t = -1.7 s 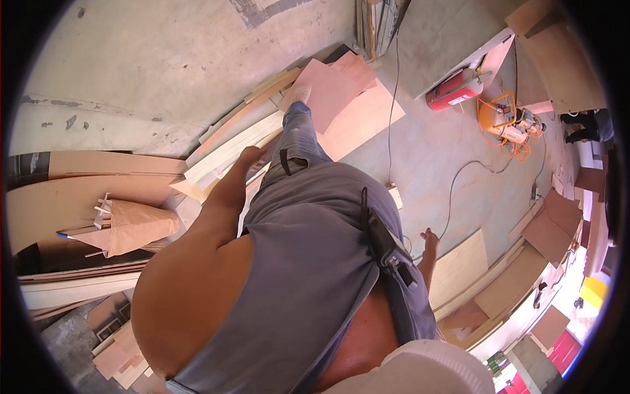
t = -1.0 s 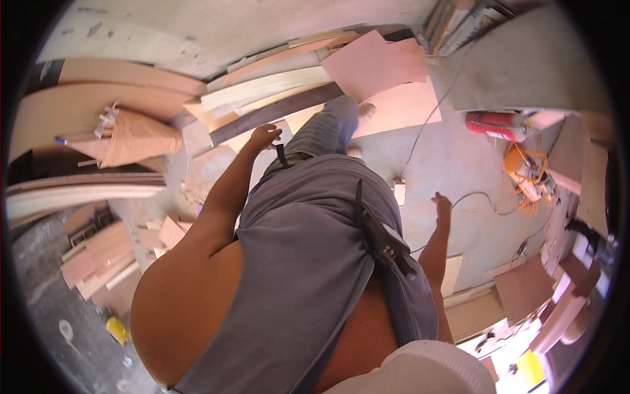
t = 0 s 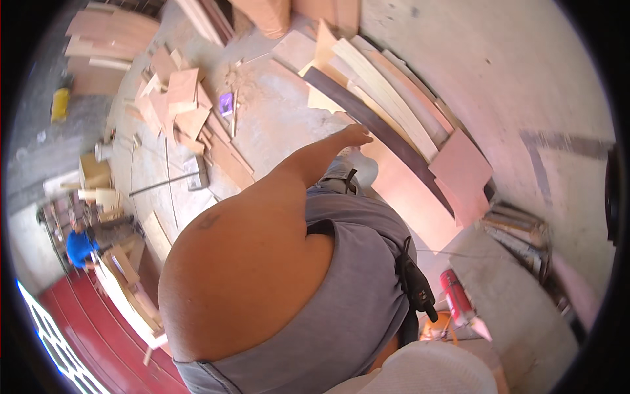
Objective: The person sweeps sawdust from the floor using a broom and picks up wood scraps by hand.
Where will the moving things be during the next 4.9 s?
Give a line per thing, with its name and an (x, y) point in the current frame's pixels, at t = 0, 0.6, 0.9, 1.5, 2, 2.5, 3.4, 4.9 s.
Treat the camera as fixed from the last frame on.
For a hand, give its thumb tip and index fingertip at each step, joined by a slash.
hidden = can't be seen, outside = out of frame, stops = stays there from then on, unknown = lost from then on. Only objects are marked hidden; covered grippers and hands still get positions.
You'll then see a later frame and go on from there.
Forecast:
small rectangular plywood sheets: (183, 91) (183, 91) (183, 91) (183, 91) (183, 91) (183, 91) (186, 95) (148, 159)
large plywood sheet with curved cutouts: (161, 108) (161, 108) (161, 108) (161, 108) (161, 108) (161, 108) (161, 108) (158, 73)
left hand: (369, 141)/(365, 133) (252, 170)/(254, 176) (260, 242)/(263, 248) (211, 195)/(216, 197) (187, 172)/(191, 177) (182, 139)/(185, 144) (184, 109)/(191, 118) (144, 172)/(146, 177)
right hand: (410, 255)/(411, 253) (443, 174)/(443, 176) (388, 157)/(391, 154) (325, 132)/(334, 132) (282, 104)/(290, 103) (221, 78)/(227, 78) (199, 75)/(205, 63) (173, 71)/(180, 70)

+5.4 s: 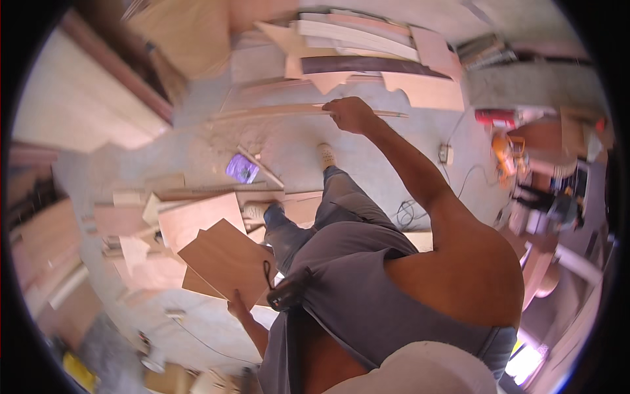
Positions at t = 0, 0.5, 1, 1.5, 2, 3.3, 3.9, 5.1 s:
small rectangular plywood sheets: (226, 261) (237, 189) (287, 118) (326, 84) (386, 85) (424, 93) (414, 92) (449, 79)
large plywood sheet with curved cutouts: (300, 109) (410, 88) (453, 74) (462, 75) (466, 66) (458, 73) stops
left hand: (236, 289)/(234, 294) (240, 224)/(229, 230) (283, 138)/(263, 145) (328, 92)/(305, 100) (407, 98)/(391, 99) (435, 105)/(425, 103) (418, 100)/(404, 99) (456, 82)/(446, 81)
right hand: (335, 116)/(326, 110) (462, 120)/(459, 113) (499, 108)/(498, 102) (505, 82)/(503, 77) (503, 57)/(507, 52) (494, 134)/(493, 135) (489, 152)/(489, 157) (489, 149)/(488, 155)

